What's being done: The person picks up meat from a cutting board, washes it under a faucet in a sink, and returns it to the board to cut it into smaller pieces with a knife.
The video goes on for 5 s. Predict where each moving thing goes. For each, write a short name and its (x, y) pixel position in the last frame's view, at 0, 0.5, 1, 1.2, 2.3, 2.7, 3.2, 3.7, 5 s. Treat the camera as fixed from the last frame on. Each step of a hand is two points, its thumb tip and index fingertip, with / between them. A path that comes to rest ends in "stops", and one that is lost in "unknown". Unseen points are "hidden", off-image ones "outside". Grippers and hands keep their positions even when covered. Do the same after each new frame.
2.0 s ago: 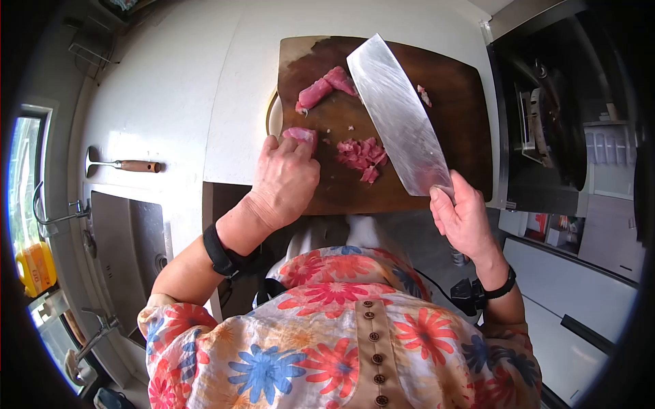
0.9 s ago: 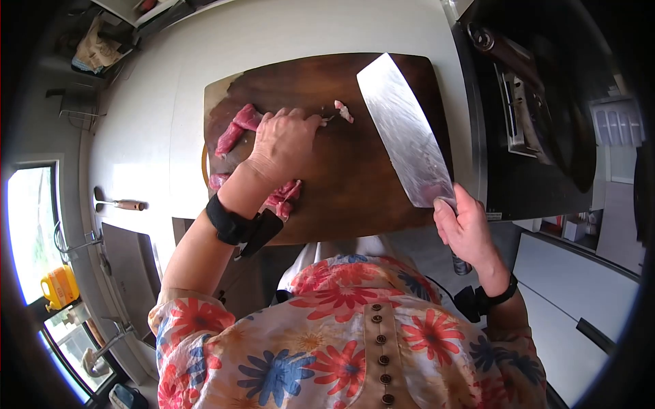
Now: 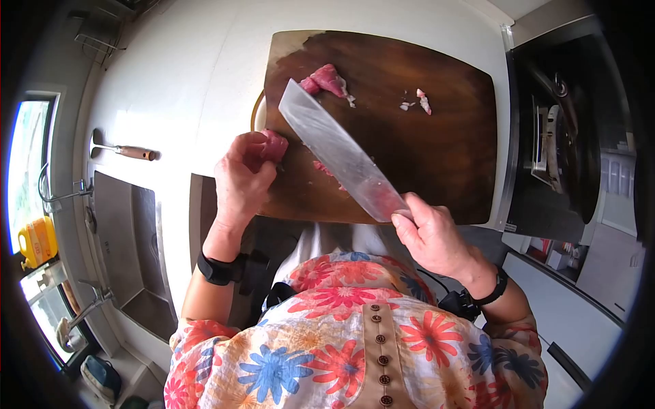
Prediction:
steel cleaver: (343, 153) (336, 150) (326, 154) (322, 156) (295, 153) (317, 177) (305, 159) (324, 179) (305, 159)
short chunk of raw pink meat: (270, 146) (296, 168) (299, 167) (298, 164) (296, 163) (295, 163) stops
left hand: (263, 162)/(263, 139) (286, 190)/(291, 173) (292, 174)/(297, 166) (295, 176)/(299, 168) stops
right hand: (395, 217)/(404, 217) (384, 207)/(391, 202) (377, 219)/(381, 211) (375, 224)/(377, 215) (350, 211)/(348, 196) (377, 244)/(375, 221) (362, 216)/(363, 206) (378, 243)/(381, 226) (361, 224)/(363, 209)

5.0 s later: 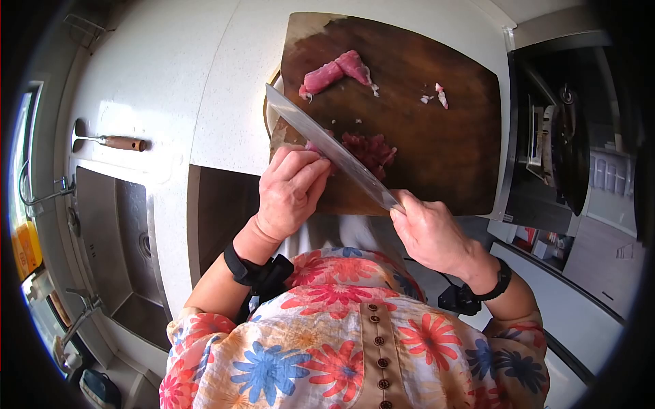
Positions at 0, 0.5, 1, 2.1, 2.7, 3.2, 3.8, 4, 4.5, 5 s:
steel cleaver: (332, 148) (325, 149) (340, 135) (335, 132) (331, 146) (335, 157) (329, 140) (331, 139) (345, 162) (336, 141)
right hand: (393, 217)/(394, 201) (385, 210)/(387, 199) (400, 205)/(406, 200) (389, 191)/(397, 187) (393, 210)/(398, 201) (394, 219)/(402, 212) (385, 203)/(393, 196) (389, 208)/(397, 201) (400, 229)/(406, 217) (393, 209)/(402, 205)

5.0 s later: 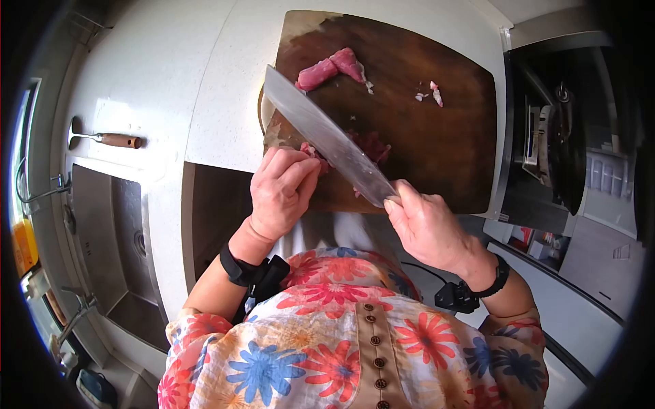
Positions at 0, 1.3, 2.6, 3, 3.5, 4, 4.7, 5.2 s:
steel cleaver: (330, 138) (344, 163) (330, 151) (314, 132) (333, 141) (291, 119) (332, 160) (320, 144)
right hand: (386, 206)/(396, 202) (396, 227)/(403, 219) (386, 217)/(394, 213) (366, 197)/(376, 193) (384, 209)/(391, 205) (352, 179)/(361, 173) (386, 223)/(391, 214) (376, 207)/(385, 201)

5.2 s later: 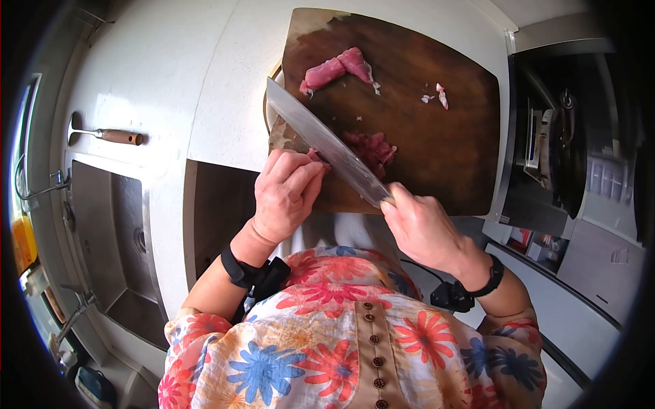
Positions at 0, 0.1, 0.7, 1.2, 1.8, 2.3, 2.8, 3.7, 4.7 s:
steel cleaver: (327, 144) (330, 147) (312, 138) (323, 155) (327, 156) (313, 149) (279, 141) (304, 158) (300, 149)
short chunk of raw pink meat: (315, 158) (315, 158) (314, 161) (312, 162) (312, 162) (310, 163) stops
right hand: (383, 209)/(392, 203) (388, 214)/(396, 208) (369, 197)/(377, 191) (381, 219)/(385, 212) (386, 221)/(394, 216) (375, 206)/(380, 201) (355, 198)/(359, 191) (370, 215)/(375, 209) (366, 204)/(371, 198)

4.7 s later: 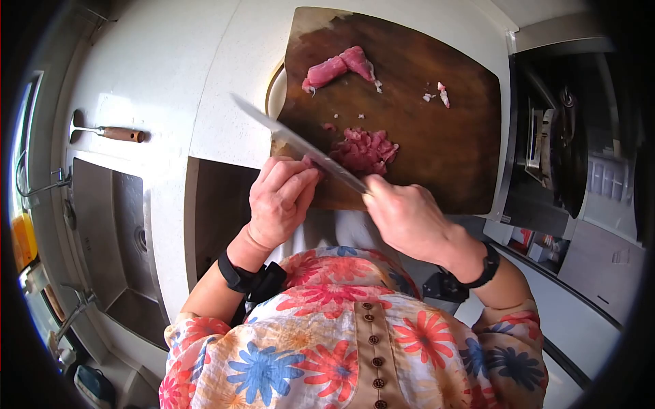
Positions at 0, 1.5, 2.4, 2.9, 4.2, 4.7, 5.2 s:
steel cleaver: (302, 145) (353, 138) (299, 134) (349, 140) (289, 125) (330, 150) (338, 141)
short chunk of raw pink meat: (311, 165) (326, 157) (322, 153) (324, 154) (321, 152) (323, 156) (325, 161)
pile of sliced meat: (365, 151) (383, 134) (375, 135) stops
left hand: (311, 178)/(316, 172) (324, 170)/(330, 157) (325, 166)/(331, 160) (324, 166)/(331, 160) stops
right hand: (368, 201)/(373, 195) (408, 207)/(414, 203) (376, 186)/(379, 184) (409, 203)/(414, 196) (364, 178)/(368, 168) (392, 206)/(400, 201) (400, 202)/(409, 197)

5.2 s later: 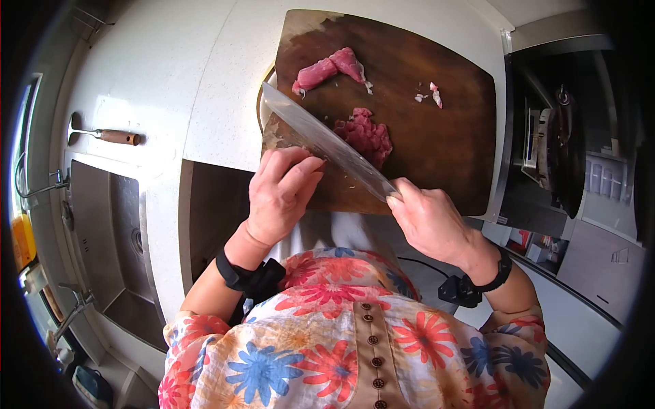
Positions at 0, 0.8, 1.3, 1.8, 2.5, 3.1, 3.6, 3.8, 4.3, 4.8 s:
steel cleaver: (327, 143) (311, 147) (326, 153) (309, 143) (323, 152) (278, 126) (332, 145) (319, 155) (315, 145) (274, 134)
right hand: (390, 203)/(399, 199) (374, 204)/(381, 201) (387, 215)/(396, 209) (369, 197)/(377, 192) (379, 213)/(387, 208) (344, 181)/(355, 179) (388, 210)/(396, 207) (379, 215)/(387, 209) (375, 201)/(385, 196) (348, 185)/(357, 182)

